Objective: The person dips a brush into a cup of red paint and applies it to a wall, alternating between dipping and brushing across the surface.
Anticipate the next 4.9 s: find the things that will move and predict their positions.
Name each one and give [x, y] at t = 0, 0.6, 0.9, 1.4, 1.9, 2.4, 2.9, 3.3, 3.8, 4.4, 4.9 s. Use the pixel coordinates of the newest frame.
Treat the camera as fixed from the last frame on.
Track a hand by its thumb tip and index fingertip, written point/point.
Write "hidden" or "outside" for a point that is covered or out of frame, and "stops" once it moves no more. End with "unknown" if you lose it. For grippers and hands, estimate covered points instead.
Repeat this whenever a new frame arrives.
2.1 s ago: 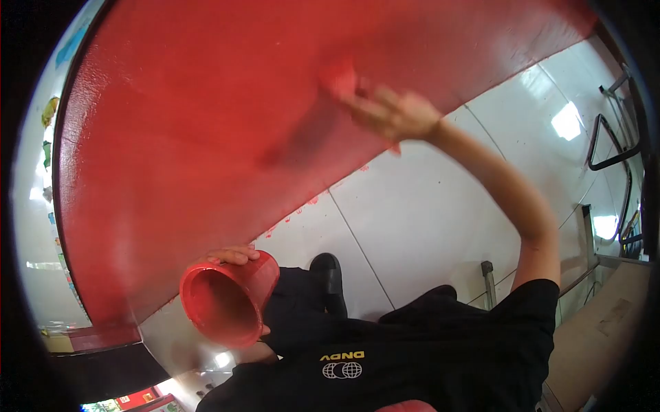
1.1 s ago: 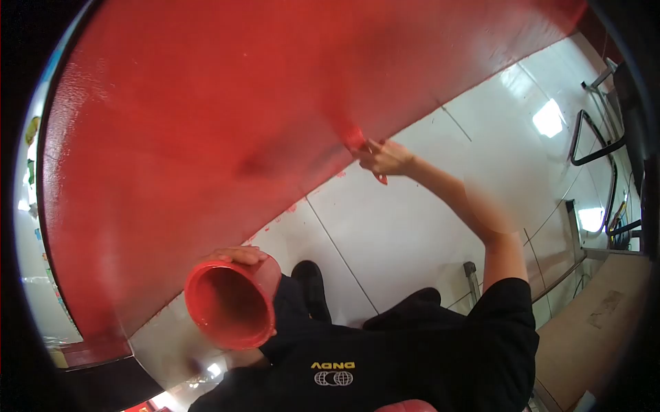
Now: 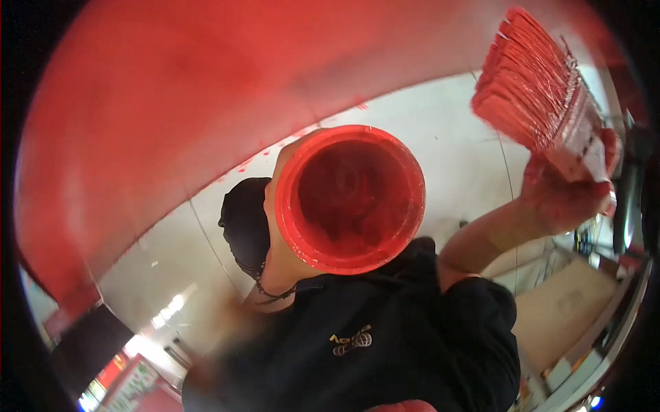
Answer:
red plastic paint cup: [350, 200] [373, 152] [370, 206] [337, 245] [341, 230] [367, 245] [360, 223] [353, 203] [345, 181] [362, 193] [368, 176]
orange-handled paintbrush: [562, 129] [566, 222] [426, 307] [384, 272] [374, 237] [368, 241] [392, 207] [356, 201] [384, 185] [377, 183] [411, 174]
left hand: [374, 250]/[333, 148] [387, 214]/[377, 92] [381, 265]/[386, 144] [361, 286]/[368, 181] [368, 278]/[363, 167] [376, 308]/[402, 189] [388, 282]/[394, 166] unknown
right hand: [610, 195]/[594, 118] [568, 386]/[634, 234] [408, 403]/[482, 287] [364, 286]/[361, 248] [356, 259]/[363, 207] [371, 305]/[398, 200] [388, 239]/[418, 201] [384, 229]/[401, 214] [405, 213]/[431, 202] [392, 202]/[412, 187] [429, 170]/[428, 120]

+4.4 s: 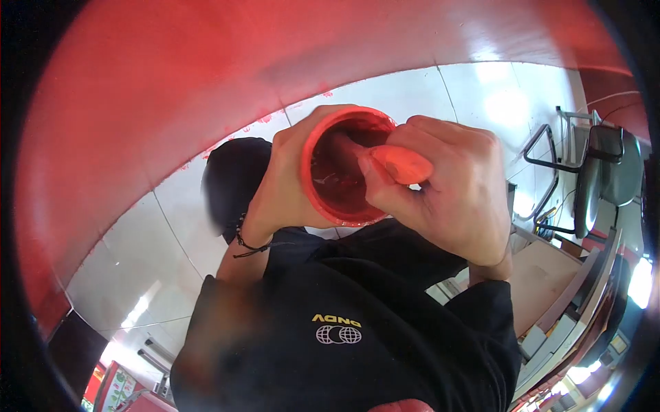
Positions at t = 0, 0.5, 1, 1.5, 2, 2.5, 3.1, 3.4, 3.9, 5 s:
red plastic paint cup: [349, 167] [353, 152] [357, 162] [353, 167] [355, 174] [352, 175] [343, 145] [335, 124] [360, 164] [181, 235]
orange-handled paintbrush: [366, 157] [399, 148] [403, 174] [431, 164] [463, 152] [467, 138] [512, 81] [474, 105] [497, 89] [370, 105]
left hand: [373, 207]/[361, 114] [380, 195]/[363, 109] [373, 200]/[364, 119] [374, 205]/[362, 123] [377, 216]/[365, 127] [378, 222]/[371, 130] [370, 192]/[348, 105] [361, 149]/[321, 83] [362, 157]/[355, 116] [222, 224]/[151, 178]
right hand: [379, 173]/[397, 160] [415, 144]/[415, 105] [417, 199]/[418, 193] [480, 189]/[483, 178] [542, 171]/[531, 144] [562, 122]/[547, 119] [588, 85]/[573, 73] [529, 58]/[501, 70] [556, 50]/[536, 65] [378, 109]/[369, 104]

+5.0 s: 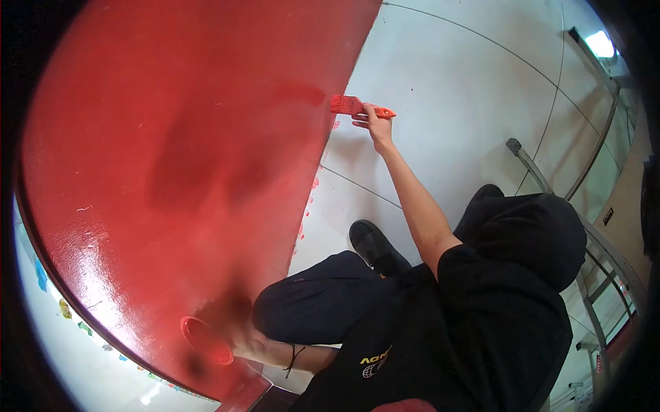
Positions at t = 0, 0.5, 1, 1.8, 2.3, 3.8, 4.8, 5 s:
red plastic paint cup: [217, 332] [218, 304] [220, 305] [224, 307] hidden [210, 289] [222, 322] [225, 322]
orange-handled paintbrush: [360, 107] [361, 102] [361, 103] [182, 15] [338, 98] [138, 14] [365, 81] [366, 84]
left hand: [232, 321]/[197, 311] [231, 306]/[192, 292] unknown
right hand: [367, 104]/[360, 105] [366, 98]/[361, 99] [364, 99]/[361, 101] [192, 5]/[188, 7] [345, 88]/[338, 92] [121, 9]/[135, 13] [371, 77]/[366, 78] [372, 79]/[367, 81]

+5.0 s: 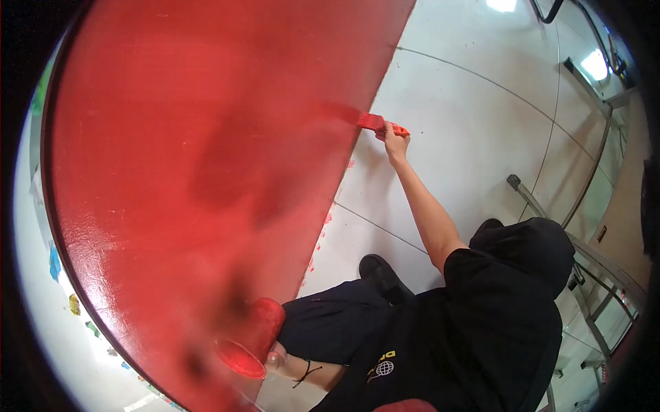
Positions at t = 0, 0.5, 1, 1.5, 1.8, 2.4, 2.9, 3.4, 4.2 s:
red plastic paint cup: [250, 338] [253, 341] [258, 339] [243, 324] [242, 321] [255, 334] [246, 306] hidden hidden
orange-handled paintbrush: [382, 126] [358, 102] [375, 129] [257, 18] [232, 23] [337, 96] outside [114, 67] outside
left hand: [274, 356]/[217, 321] [278, 360]/[218, 324] [287, 363]/[217, 326] [267, 339]/[217, 315] [249, 323]/[213, 309] [289, 332]/[231, 309] [280, 310]/[232, 286] unknown
right hand: [387, 121]/[382, 123] [362, 93]/[354, 98] [380, 123]/[375, 126] [256, 1]/[247, 14] [257, 12]/[246, 16] [335, 85]/[333, 99] unknown

